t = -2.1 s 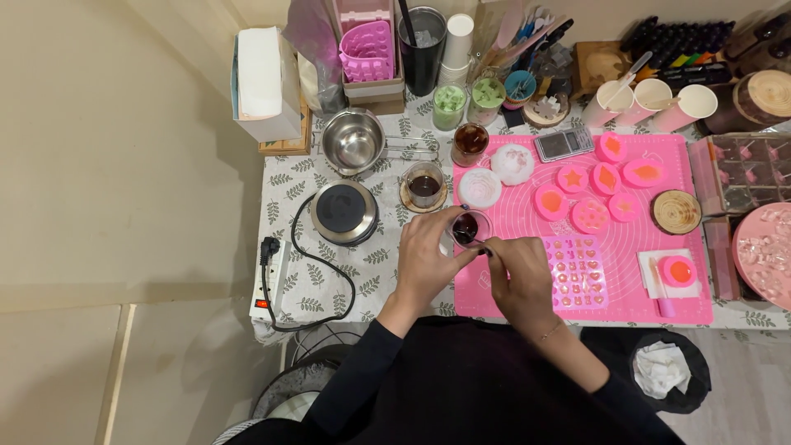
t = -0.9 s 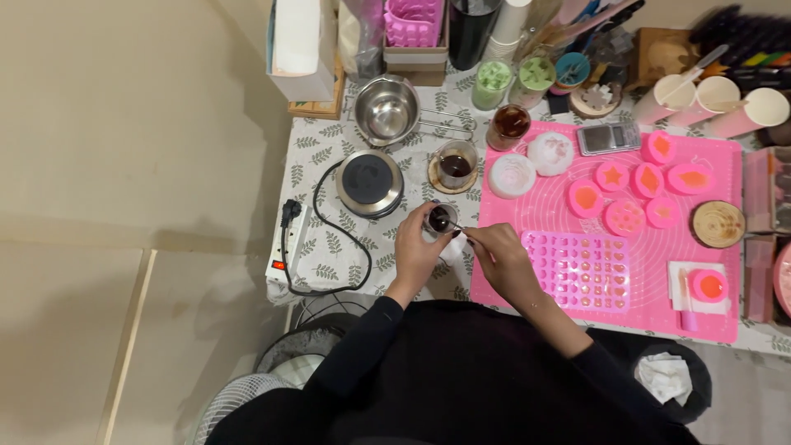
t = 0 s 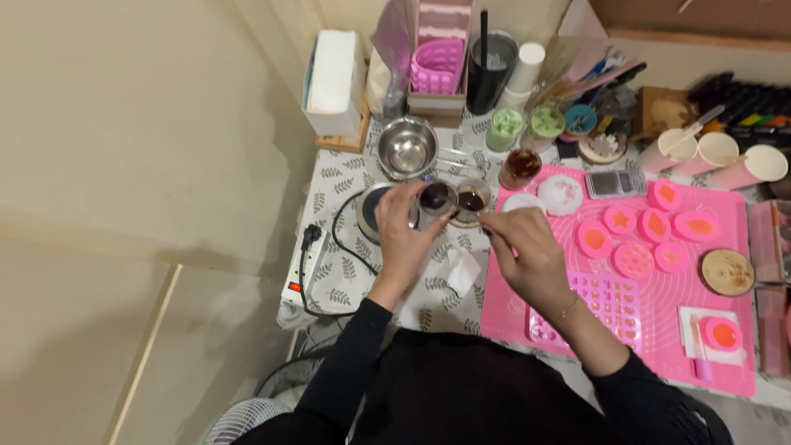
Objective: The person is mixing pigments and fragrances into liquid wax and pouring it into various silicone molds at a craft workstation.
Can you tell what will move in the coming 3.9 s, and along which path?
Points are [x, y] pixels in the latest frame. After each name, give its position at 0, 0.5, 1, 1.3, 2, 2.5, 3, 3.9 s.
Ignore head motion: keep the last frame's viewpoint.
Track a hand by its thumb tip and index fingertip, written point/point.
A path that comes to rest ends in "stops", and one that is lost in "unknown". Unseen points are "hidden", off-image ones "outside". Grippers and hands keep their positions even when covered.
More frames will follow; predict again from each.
small glass beaker of dark liquid: [436, 199] [434, 138] [437, 252] [432, 261] [428, 267] stops
small metal spoon: [470, 211] [464, 146] [466, 249] [467, 257] [471, 279] [502, 280] [497, 288] [482, 308]
left hand: [447, 218]/[425, 185] [451, 161]/[424, 118] [451, 267]/[429, 237] [444, 277]/[427, 250] [423, 304]/[409, 296] [450, 303]/[436, 295] [449, 307]/[435, 304] [458, 293]/[455, 287]
right hand: [492, 232]/[486, 217] [487, 169]/[479, 151] [483, 256]/[476, 246] [488, 258]/[482, 253] [486, 295]/[481, 285] [537, 290]/[526, 284] [532, 296]/[521, 291] [495, 328]/[489, 328]

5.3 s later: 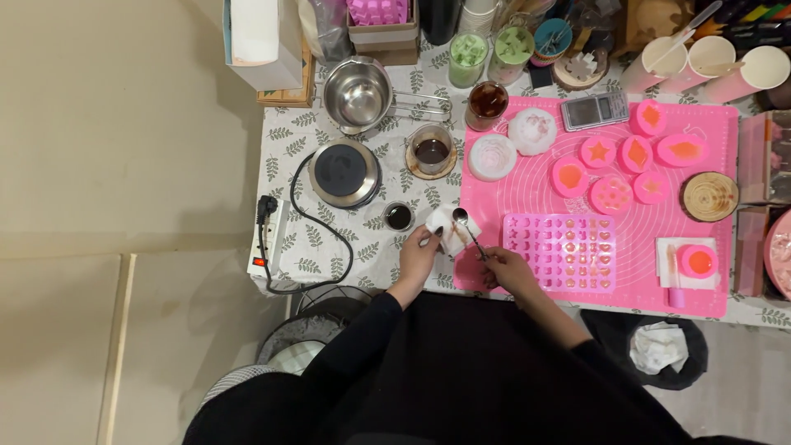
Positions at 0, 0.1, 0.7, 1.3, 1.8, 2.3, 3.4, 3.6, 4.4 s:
small metal spoon: [472, 236] [470, 235] [459, 225] hidden hidden hidden [448, 157] stops
white paper tissue: [451, 229] [453, 227] [408, 195] [576, 280] [601, 316] [576, 310] stops
left hand: [437, 235]/[437, 230] [437, 234]/[439, 229] [397, 209]/[406, 211] [591, 272]/[597, 261] [687, 344]/[680, 318] [703, 337]/[681, 313] [570, 173]/[580, 122] [544, 171]/[529, 107] [548, 179]/[524, 135]
right hand: [486, 259]/[478, 258] [485, 259]/[478, 257] [466, 252]/[462, 251] [635, 310]/[623, 299] [644, 338]/[648, 330] [617, 322]/[618, 329] [633, 210]/[614, 197] [605, 201]/[601, 185] [592, 204]/[586, 186]

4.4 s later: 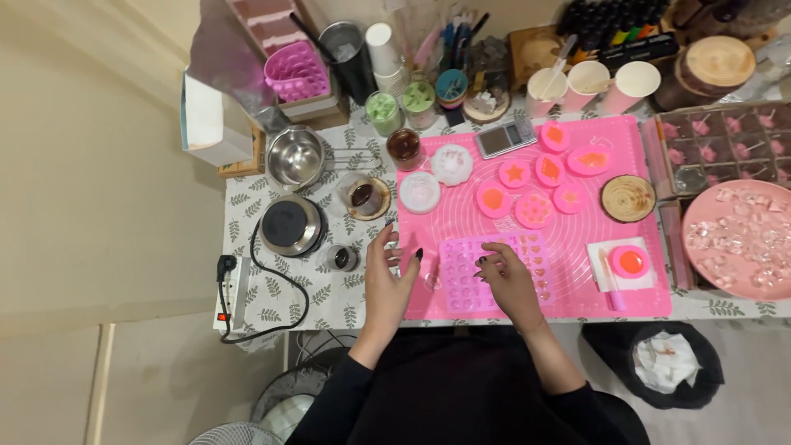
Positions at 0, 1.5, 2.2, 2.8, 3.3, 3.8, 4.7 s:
small glass beaker of dark liquid: [344, 258] [344, 258] [344, 258] [344, 258] [344, 258] [354, 262] [426, 150]
left hand: [415, 259]/[390, 225] [455, 219]/[421, 199] [451, 220]/[414, 200] [378, 247]/[336, 233] [327, 280]/[287, 260] [332, 276]/[296, 253] [387, 239]/[349, 209]
right hand: [484, 264]/[481, 247] [550, 228]/[543, 213] [548, 221]/[539, 206] [507, 217]/[491, 234] [409, 279]/[404, 239] [403, 282]/[398, 247] [479, 172]/[495, 133]

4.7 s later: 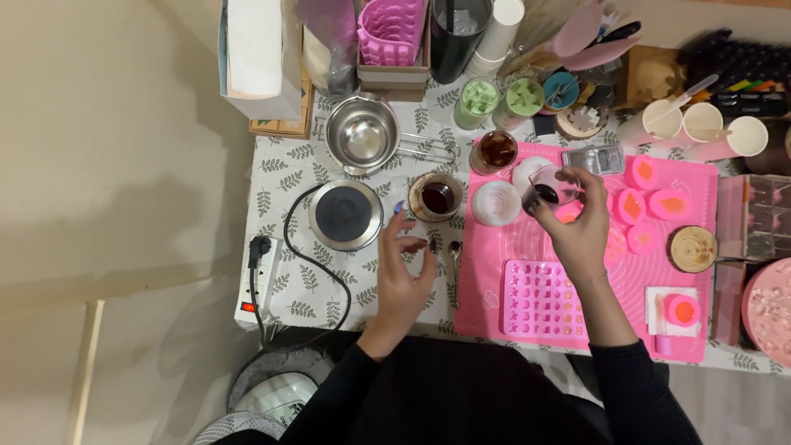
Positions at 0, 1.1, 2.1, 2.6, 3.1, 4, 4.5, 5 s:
small glass beaker of dark liquid: [551, 189] [534, 144] [527, 141] [521, 138] stops
left hand: [428, 252]/[399, 212] [441, 224]/[409, 184] [435, 222]/[402, 186] stops
right hand: [538, 203]/[566, 170] [532, 170]/[545, 134] [532, 163]/[542, 127] [531, 162]/[538, 124] [531, 161]/[534, 123] stops

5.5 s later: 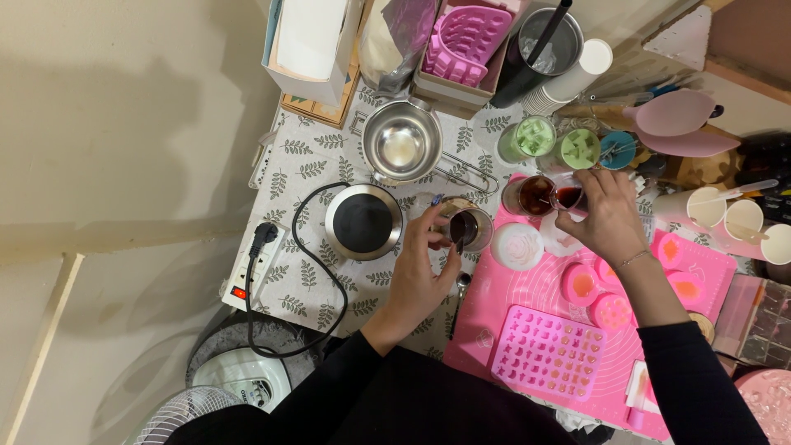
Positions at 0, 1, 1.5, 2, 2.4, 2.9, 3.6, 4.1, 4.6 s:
small glass beaker of dark liquid: [569, 195] [570, 194] [569, 192] [567, 192] [565, 192] [560, 190] [558, 183] [563, 179] [571, 183]
right hand: [564, 215]/[579, 174] [564, 213]/[579, 173] [564, 212]/[579, 172] [563, 211]/[577, 170] [561, 211]/[576, 170] [556, 212]/[567, 168] [554, 202]/[564, 161] [558, 198]/[569, 157] [565, 200]/[579, 160]

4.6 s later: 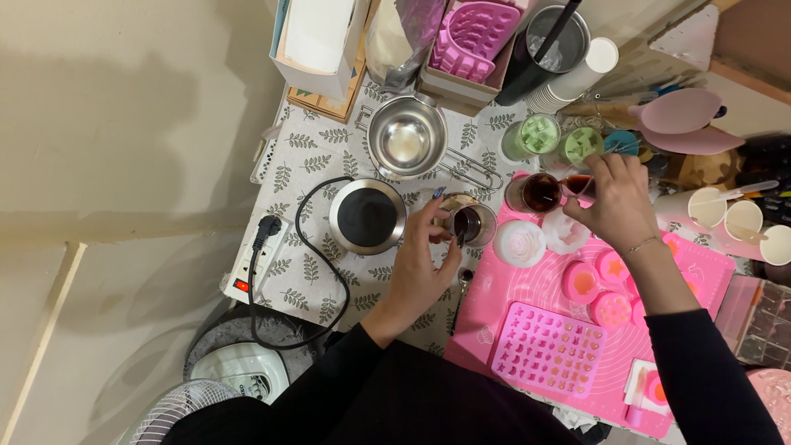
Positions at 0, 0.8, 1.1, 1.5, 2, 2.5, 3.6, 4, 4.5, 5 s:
small glass beaker of dark liquid: [578, 185] [579, 193] [580, 192] [595, 188] [617, 189] [599, 251] [607, 318] [632, 329] [627, 329] [626, 334]
left hand: [456, 246]/[437, 198] [456, 245]/[440, 197] [456, 245]/[439, 196] [456, 245]/[439, 197] [461, 253]/[447, 202] [461, 266]/[457, 215] [540, 332]/[534, 290] [546, 336]/[539, 294] [542, 328]/[534, 286] [518, 317]/[507, 277]
right hand: [571, 202]/[587, 162] [572, 208]/[588, 171] [572, 208]/[588, 170] [582, 203]/[606, 167] [607, 201]/[640, 174] [598, 254]/[626, 244] [585, 320]/[627, 310] [612, 328]/[654, 324] [608, 330]/[648, 323] [604, 338]/[650, 326]

